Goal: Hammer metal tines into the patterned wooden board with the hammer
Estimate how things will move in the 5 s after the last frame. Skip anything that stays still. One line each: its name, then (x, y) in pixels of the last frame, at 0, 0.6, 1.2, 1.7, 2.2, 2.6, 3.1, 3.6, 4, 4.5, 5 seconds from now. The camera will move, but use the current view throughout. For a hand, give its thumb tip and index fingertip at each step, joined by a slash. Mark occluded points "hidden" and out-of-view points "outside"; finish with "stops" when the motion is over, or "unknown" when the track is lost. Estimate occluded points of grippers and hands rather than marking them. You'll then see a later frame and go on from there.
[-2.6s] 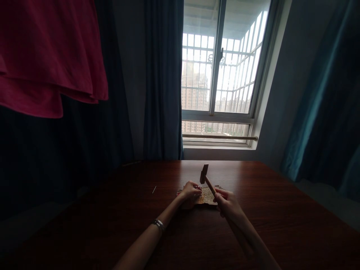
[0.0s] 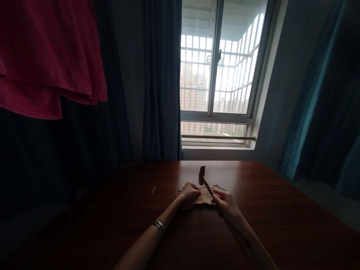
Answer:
hammer with wooden handle: (215, 197) (223, 197) (245, 202) (248, 206) stops
thin metal tine: hidden hidden hidden hidden hidden hidden hidden hidden (140, 195) (171, 188) (208, 219)
right hand: (212, 194)/(209, 190) (221, 194)/(218, 190) (243, 202)/(240, 196) (248, 207)/(246, 199) (249, 208)/(246, 204) (247, 208)/(248, 202) (245, 211)/(241, 204) (248, 222)/(241, 219) (255, 231)/(247, 228) (238, 220)/(231, 216) (209, 223)/(207, 225)

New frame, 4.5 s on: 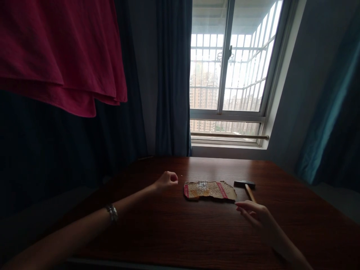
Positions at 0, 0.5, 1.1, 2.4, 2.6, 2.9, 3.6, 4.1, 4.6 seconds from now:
thin metal tine: (179, 178) (211, 207) (210, 193) (208, 181) (208, 181) stops
left hand: (178, 183)/(178, 184) (213, 213)/(209, 214) (209, 195)/(207, 194) (206, 181)/(207, 181) (206, 181)/(207, 181) (199, 177)/(203, 172) (200, 187)/(200, 177) (200, 187)/(200, 179) (201, 194)/(200, 182)
right hand: (239, 210)/(233, 208) (211, 210)/(210, 212) (213, 192)/(211, 191) (209, 181)/(207, 182) (209, 182)/(207, 182) (209, 182)/(207, 182) (209, 183)/(207, 184) (209, 184)/(207, 184) (232, 184)/(232, 179)

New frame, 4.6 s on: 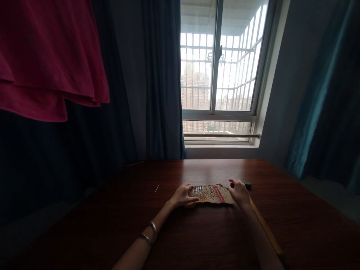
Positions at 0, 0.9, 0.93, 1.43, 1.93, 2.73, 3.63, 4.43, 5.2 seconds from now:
hammer with wooden handle: (253, 205) (249, 196) (247, 196) (229, 197) (222, 197) stops
left hand: (198, 200)/(196, 188) (203, 190)/(201, 184) (203, 190)/(202, 184) (205, 191)/(204, 186) (205, 189)/(204, 187) stops
right hand: (229, 186)/(229, 181) (245, 194)/(243, 192) (244, 193)/(242, 191) (227, 197)/(224, 197) (219, 195)/(219, 200) (216, 194)/(213, 196) (217, 193)/(215, 197) (216, 192)/(213, 194) (217, 193)/(213, 193)

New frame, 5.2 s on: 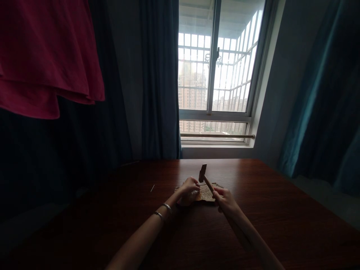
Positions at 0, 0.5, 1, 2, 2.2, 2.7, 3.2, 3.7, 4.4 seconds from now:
left hand: (201, 189)/(200, 188) (200, 190)/(200, 189) (200, 190)/(199, 189) (201, 191)/(200, 185) (195, 187)/(193, 176) (195, 197)/(187, 183) (196, 200)/(188, 184) unknown

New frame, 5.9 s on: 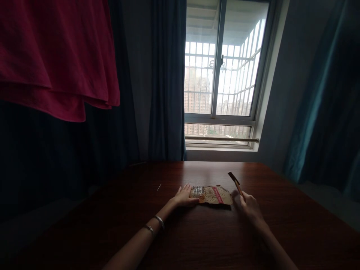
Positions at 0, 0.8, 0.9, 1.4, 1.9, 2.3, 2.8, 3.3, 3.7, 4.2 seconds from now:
hammer with wooden handle: (244, 198) (248, 204) stops
thin metal tine: (159, 187) (159, 187) (159, 187) (159, 187) (159, 186) (159, 186) (187, 187) (202, 205) (212, 190) (207, 186)
left hand: (198, 200)/(192, 185) (198, 200)/(192, 185) (198, 200)/(192, 185) (180, 186)/(181, 184) (159, 188)/(158, 188) (157, 189)/(159, 188) (186, 190)/(186, 191) (204, 208)/(203, 209) (195, 192)/(196, 187) (196, 181)/(195, 180)
right hand: (241, 196)/(238, 195) (246, 204)/(243, 195) (246, 204)/(243, 196) (246, 203)/(244, 198) (248, 201)/(246, 199) (242, 198)/(238, 196) (208, 204)/(205, 203) (203, 206)/(200, 206) (212, 190)/(210, 191) (207, 186)/(206, 187)

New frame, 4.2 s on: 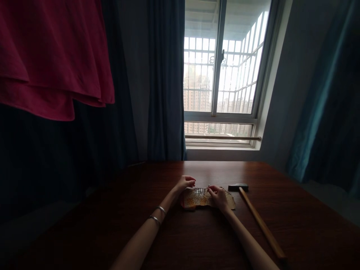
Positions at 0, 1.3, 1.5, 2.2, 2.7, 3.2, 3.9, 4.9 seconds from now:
hammer with wooden handle: (250, 205) (250, 205) (250, 205) (250, 205) (250, 205) (250, 205) (250, 205) (240, 200)
left hand: (197, 182)/(196, 181) (204, 190)/(205, 191) (205, 190)/(206, 191) (205, 190)/(207, 175) (208, 192)/(210, 178) stops
right hand: (209, 188)/(207, 189) (208, 188)/(206, 189) (208, 189)/(206, 190) (209, 190)/(206, 191) (208, 191)/(207, 192) (209, 191)/(206, 192) (245, 198)/(245, 193) (236, 198)/(231, 195)

